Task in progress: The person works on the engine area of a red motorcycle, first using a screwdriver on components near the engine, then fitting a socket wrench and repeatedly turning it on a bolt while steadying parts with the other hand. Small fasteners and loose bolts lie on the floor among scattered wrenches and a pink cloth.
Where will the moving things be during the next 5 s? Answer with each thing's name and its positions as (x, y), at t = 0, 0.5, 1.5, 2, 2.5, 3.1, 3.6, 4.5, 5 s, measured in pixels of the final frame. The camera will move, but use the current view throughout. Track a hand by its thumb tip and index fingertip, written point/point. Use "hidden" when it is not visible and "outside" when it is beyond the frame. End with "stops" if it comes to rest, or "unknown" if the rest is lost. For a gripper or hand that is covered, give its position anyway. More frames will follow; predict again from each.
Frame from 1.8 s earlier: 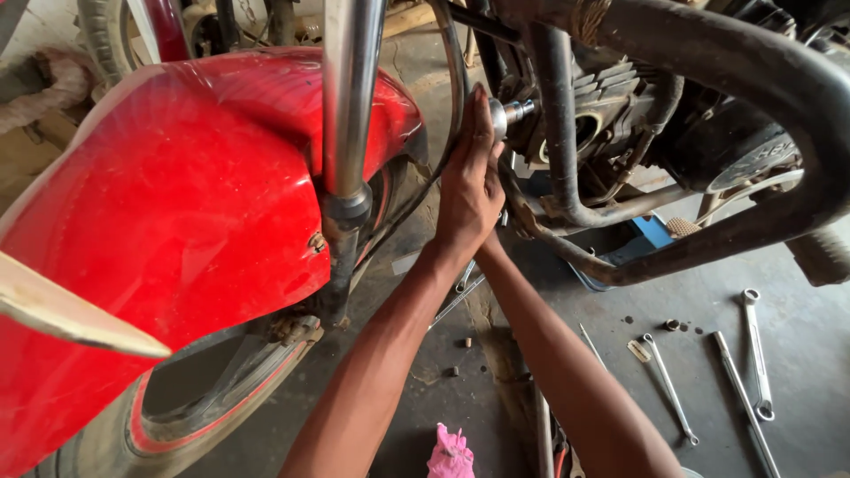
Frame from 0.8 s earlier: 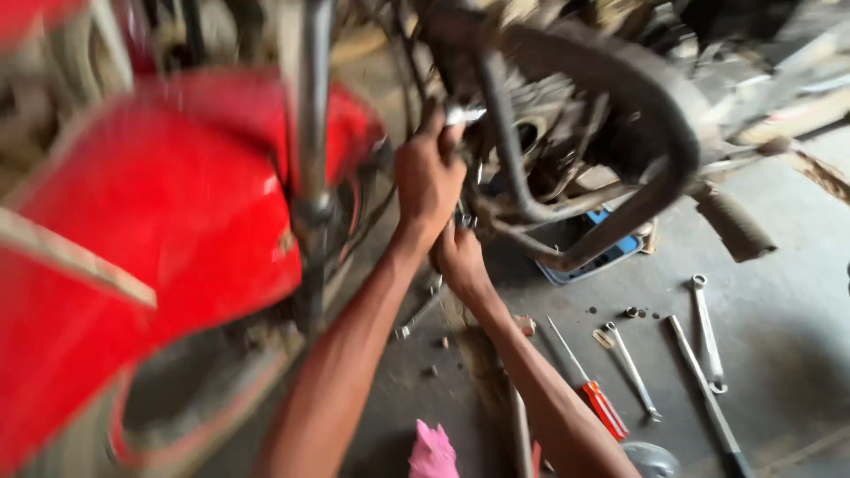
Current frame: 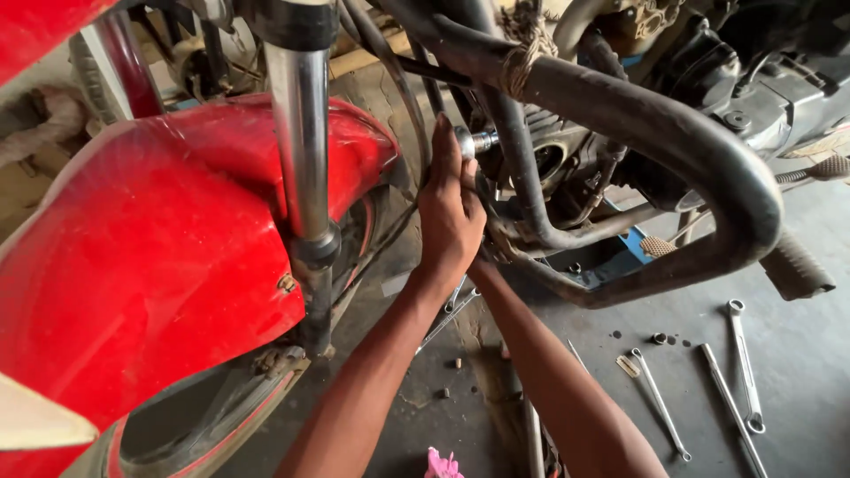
chrome ratchet socket wrench with dark grip: (469, 193) (472, 230) (476, 179) (522, 229) (502, 162) (502, 237) (499, 230) (524, 218) (513, 233)
left hand: (466, 166)/(444, 119) (474, 144)/(465, 145) (473, 162)/(469, 101) (490, 116)/(491, 146) (479, 152)/(475, 86) (481, 127)/(477, 140) (485, 137)/(472, 105) (472, 115)/(467, 128) (467, 189)/(468, 177)
right hand: (438, 219)/(441, 202) (454, 266)/(473, 272) (443, 229)/(438, 217) (517, 284)/(553, 299) (455, 186)/(455, 182) (507, 298)/(516, 302) (489, 292)/(494, 290) (548, 292)/(541, 279) (533, 283)/(525, 267)

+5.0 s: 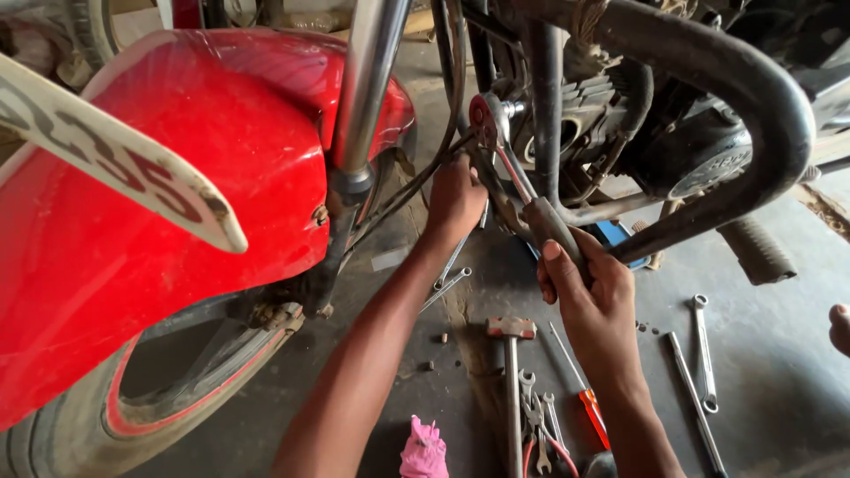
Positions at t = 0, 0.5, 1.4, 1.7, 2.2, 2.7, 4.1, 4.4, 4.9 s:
chrome ratchet socket wrench with dark grip: (530, 199) (510, 214) (484, 213) (472, 205) (466, 192) (463, 178) (470, 192) (473, 194) (475, 199)
left hand: (474, 170)/(475, 159) (467, 129)/(475, 130) (465, 107)/(453, 102) (467, 108)/(434, 95) (457, 115)/(442, 95) (478, 117)/(460, 97) (479, 124)/(463, 92) (478, 119)/(481, 109) (479, 111)/(480, 134)
right hand: (547, 243)/(535, 233) (523, 260)/(524, 233) (494, 258)/(502, 233) (475, 244)/(479, 222) (461, 235)/(475, 211) (434, 212)/(449, 184) (460, 216)/(457, 224) (473, 211)/(463, 232) (480, 206)/(467, 247)

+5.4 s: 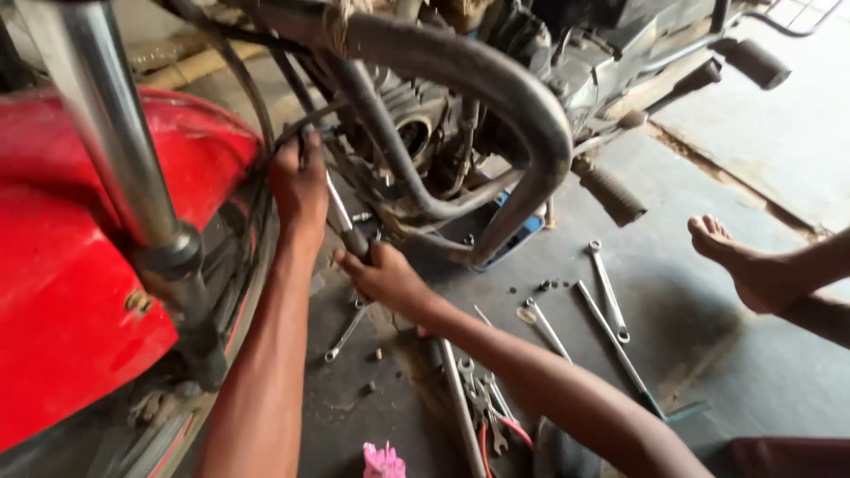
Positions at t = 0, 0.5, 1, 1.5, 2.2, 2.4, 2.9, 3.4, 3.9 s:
chrome ratchet socket wrench with dark grip: (341, 216) (338, 199) (341, 224) (333, 191) (358, 226) (353, 227) (340, 197) (365, 206) hidden
left hand: (312, 135)/(318, 142) (331, 144)/(310, 120) (315, 134)/(306, 162) (318, 149)/(319, 148) (315, 133)/(319, 150) (317, 137)/(324, 157) (334, 134)/(338, 153) (336, 133)/(328, 144) (354, 159)/(340, 162)
right hand: (335, 252)/(355, 282) (329, 241)/(329, 225) (340, 268)/(365, 286) (320, 231)/(329, 225) (361, 270)/(391, 283) (354, 271)/(377, 277) (330, 258)/(326, 241) (383, 251)/(406, 262) (354, 252)/(358, 248)

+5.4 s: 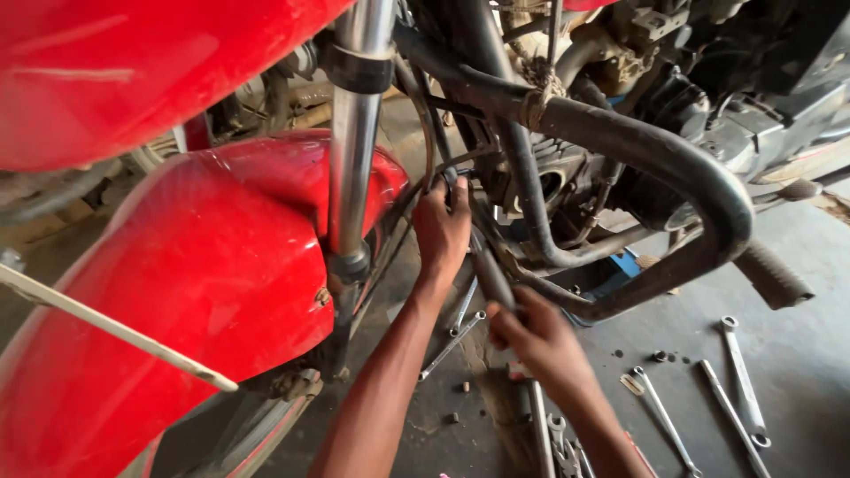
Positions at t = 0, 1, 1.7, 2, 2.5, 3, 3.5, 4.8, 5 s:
chrome ratchet socket wrench with dark grip: (478, 255) (475, 248) (468, 243) (459, 231) (464, 219) (464, 201) (467, 197) (472, 196) (475, 206)
left hand: (462, 175)/(460, 185) (452, 172)/(454, 180) (448, 176)/(452, 172) (451, 180)/(441, 157) (463, 189)/(435, 159) (469, 198)/(446, 162) (470, 196)/(452, 165) (471, 170)/(472, 169) (469, 172)/(474, 171)
right hand: (489, 307)/(490, 310) (473, 289)/(476, 277) (464, 281)/(468, 268) (453, 270)/(456, 262) (455, 265)/(466, 241) (438, 236)/(449, 213) (447, 235)/(454, 209) (450, 233)/(446, 219) (459, 243)/(451, 232)

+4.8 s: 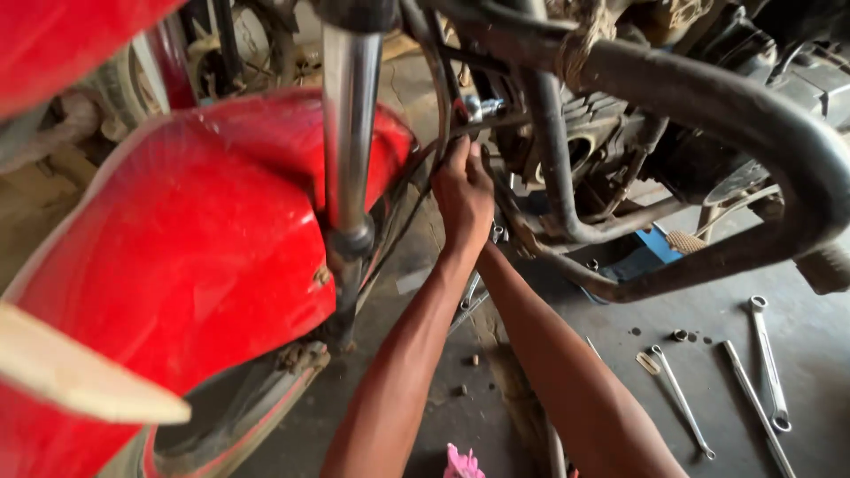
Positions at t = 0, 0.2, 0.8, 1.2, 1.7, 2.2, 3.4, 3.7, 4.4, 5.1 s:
chrome ratchet socket wrench with dark grip: (475, 173) (478, 183) (485, 209) (481, 179) (484, 205) (478, 174) (467, 174) (513, 179) (510, 201) (472, 187)
left hand: (474, 144)/(476, 144) (472, 147)/(478, 146) (474, 130)/(477, 146) (477, 159)/(476, 153) (476, 149)/(484, 155) (476, 145)/(479, 152) (483, 156)/(470, 147) (482, 138)/(479, 166) (476, 133)/(474, 149) (474, 128)/(477, 141)
right hand: (451, 210)/(448, 196) (461, 220)/(453, 209) (475, 257)/(501, 255) (468, 248)/(485, 250) (472, 263)/(484, 268) (456, 216)/(458, 215) (456, 255)/(469, 259) (555, 245)/(567, 288) (533, 265)/(521, 255) (461, 254)/(472, 243)

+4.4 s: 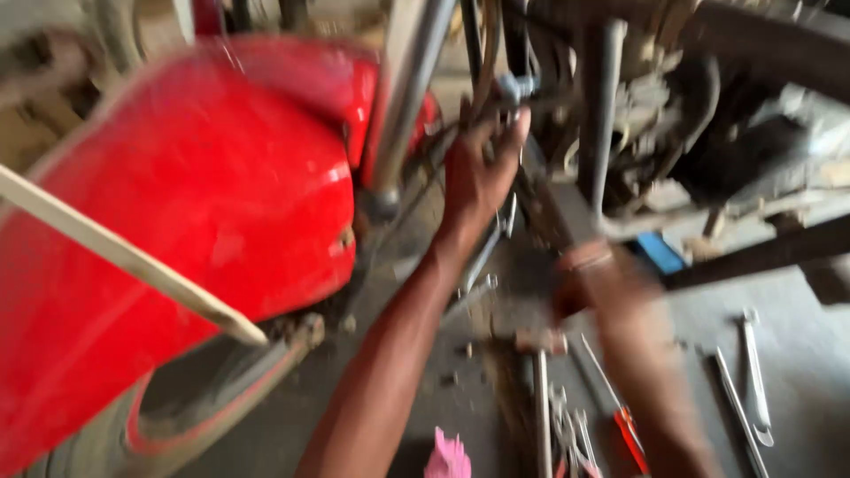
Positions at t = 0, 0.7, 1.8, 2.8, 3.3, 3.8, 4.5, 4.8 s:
chrome ratchet socket wrench with dark grip: (551, 186) (504, 170) (522, 205) (508, 382) (523, 363) (544, 286) (521, 197) (521, 190)
left hand: (520, 112)/(511, 130) (521, 105)/(516, 121) (511, 111)/(508, 107) (539, 66)/(533, 89) (546, 75)/(538, 77) (521, 97)/(509, 78) (518, 102)/(509, 76) (523, 99)/(517, 64)
right hand: (578, 253)/(559, 243) (483, 240)/(494, 229) (507, 257)/(520, 249) (511, 426)/(521, 400) (518, 405)/(529, 393) (534, 330)/(545, 326) (505, 236)/(524, 240) (498, 236)/(514, 234)

